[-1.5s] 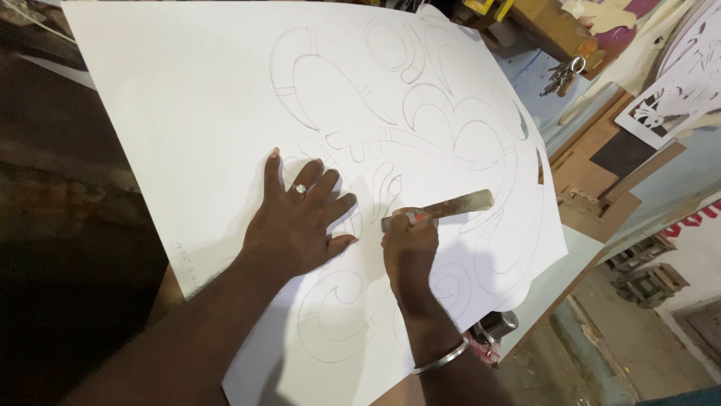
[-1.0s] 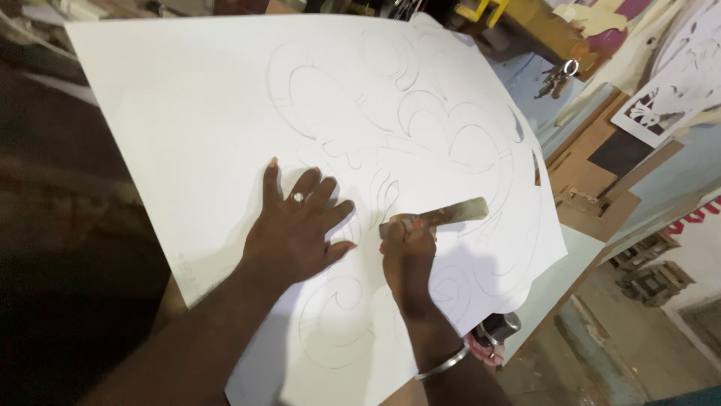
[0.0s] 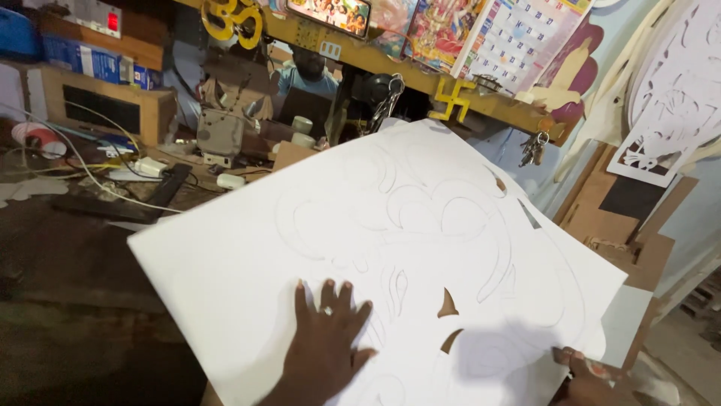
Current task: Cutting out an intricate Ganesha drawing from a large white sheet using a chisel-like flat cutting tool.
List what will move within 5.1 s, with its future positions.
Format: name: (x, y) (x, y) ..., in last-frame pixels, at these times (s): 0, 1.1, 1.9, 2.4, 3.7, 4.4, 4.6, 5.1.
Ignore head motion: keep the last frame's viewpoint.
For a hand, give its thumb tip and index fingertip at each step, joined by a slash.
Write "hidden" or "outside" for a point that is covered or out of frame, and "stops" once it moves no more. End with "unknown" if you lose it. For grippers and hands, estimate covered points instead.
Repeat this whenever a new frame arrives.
large white sheet with Ganesha drawing: (377, 282) (379, 325) (357, 324) stops
flat metal chisel: (608, 376) (614, 367) (465, 330) (462, 331) (458, 330) (455, 337) (456, 339) (457, 345)
left hand: (373, 351)/(367, 302) (395, 357)/(394, 316) (401, 374)/(402, 329) (400, 379)/(405, 335) (398, 373)/(399, 334) stops
right hand: outside/(563, 378) (567, 347)/(559, 351) (431, 334)/(425, 339) (429, 333)/(424, 340) (426, 337)/(422, 348) (423, 348)/(420, 353) (423, 350)/(421, 352) (424, 355)/(419, 358)

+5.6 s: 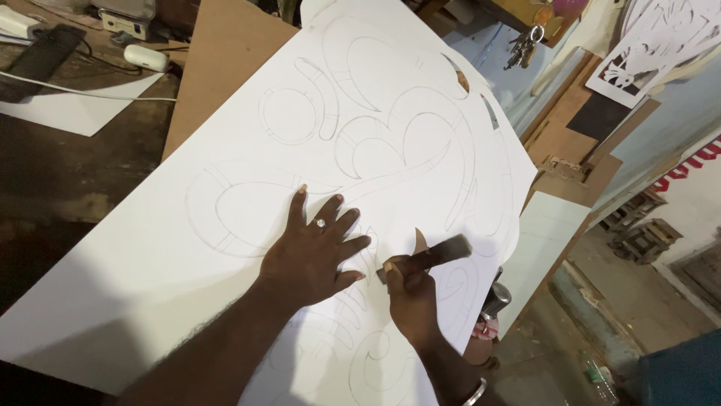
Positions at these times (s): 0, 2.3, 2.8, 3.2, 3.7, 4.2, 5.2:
large white sheet with Ganesha drawing: (315, 228) (339, 207) (293, 215) (296, 215) (283, 230) (278, 233) (278, 237)
flat metal chisel: (425, 259) hidden hidden hidden (386, 218) (378, 219) (376, 218)
left hand: (361, 277)/(366, 235) (347, 254)/(353, 204) (289, 259)/(320, 215) (298, 233)/(302, 164) (302, 248)/(313, 187) stops

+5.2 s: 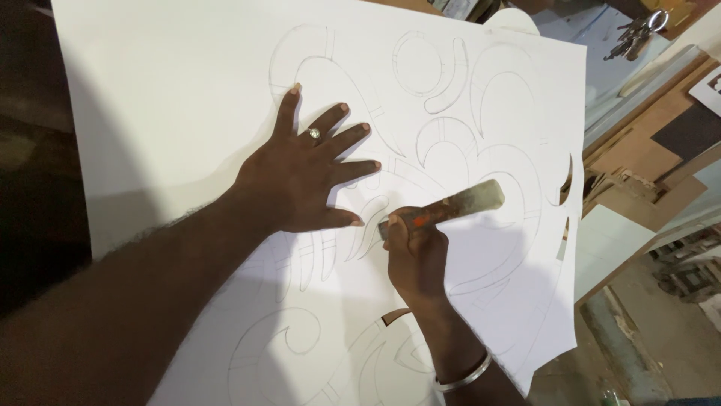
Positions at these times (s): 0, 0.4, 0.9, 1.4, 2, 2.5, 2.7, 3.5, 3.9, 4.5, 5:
large white sheet with Ganesha drawing: (332, 209) (330, 214) (328, 214) (330, 214) (332, 211) (331, 204) (329, 204) (320, 188) stops
flat metal chisel: (442, 210) (441, 208) (435, 209) (431, 208) (424, 207) (465, 241) (466, 244) (454, 204) (445, 186) (442, 175) (436, 178)
left hand: (358, 226)/(374, 162) (356, 227)/(373, 162) (356, 226)/(375, 161) (355, 224)/(373, 160) (354, 218)/(369, 159) (144, 230)/(70, 202) (133, 191)/(101, 182) (362, 249)/(369, 199) stops
right hand: (396, 218)/(388, 223) (395, 219)/(388, 222) (395, 221)/(385, 229) (391, 226)/(386, 227) (391, 227)/(386, 225) (410, 233)/(405, 229) (411, 235)/(408, 228) (408, 203)/(399, 209) (400, 195)/(393, 200) (394, 190)/(389, 197) (394, 198)/(388, 200)

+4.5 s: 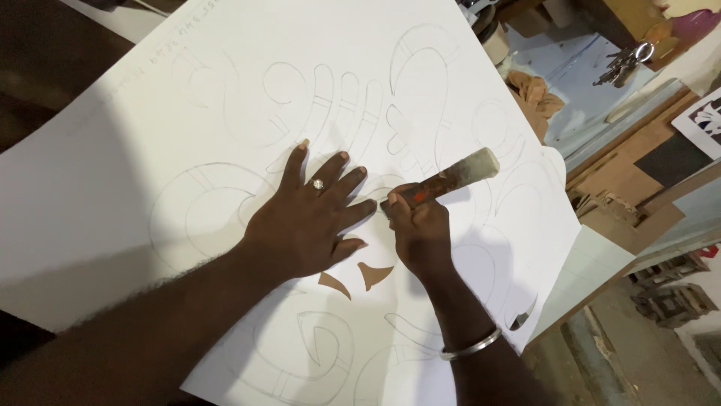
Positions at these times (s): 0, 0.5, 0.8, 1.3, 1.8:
flat metal chisel: (440, 184) (434, 186) (429, 187) (425, 183) (434, 194)
left hand: (358, 247)/(369, 201) (357, 245)/(369, 202) (358, 245)/(372, 201) (360, 245)/(369, 201) (361, 224)/(364, 198)
right hand: (394, 196)/(387, 201) (392, 203)/(386, 205) (392, 205)/(389, 206) (395, 206)/(389, 206) (385, 213)/(382, 213)

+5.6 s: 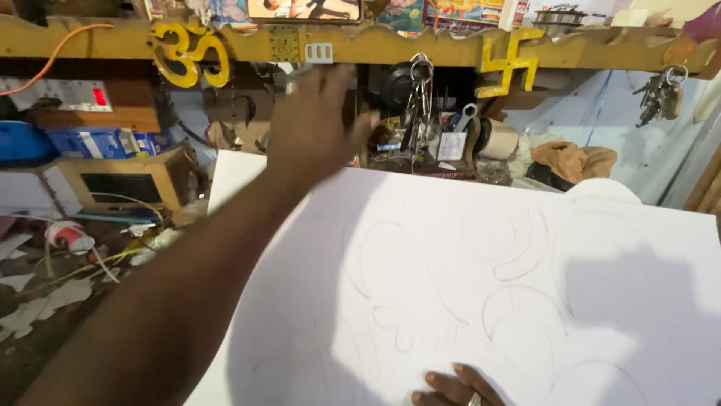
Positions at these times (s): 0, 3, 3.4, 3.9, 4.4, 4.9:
large white sheet with Ganesha drawing: (451, 321) (453, 388) (425, 402) outside stops
flat metal chisel: (477, 399) hidden outside outside outside outside
left hand: (372, 123)/(346, 67) outside/(406, 398) outside/(450, 381) outside/(444, 374) stops
right hand: outside/(423, 402) outside outside/(510, 404) outside outside outside

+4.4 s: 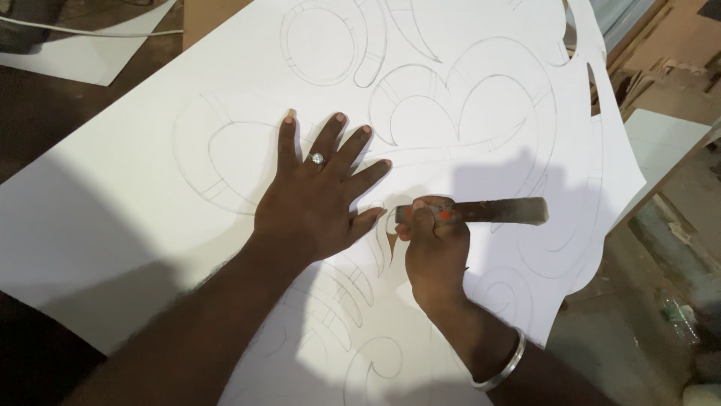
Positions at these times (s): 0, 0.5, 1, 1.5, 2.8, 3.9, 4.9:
flat metal chisel: (472, 212) (470, 208) (466, 210) (463, 210) (453, 214) (461, 187) (443, 184)
right hand: (419, 207)/(409, 208) (418, 208)/(409, 206) (413, 210)/(405, 208) (409, 209)/(401, 210) (401, 213)/(393, 223) (405, 197)/(403, 199) (400, 203)/(398, 207)

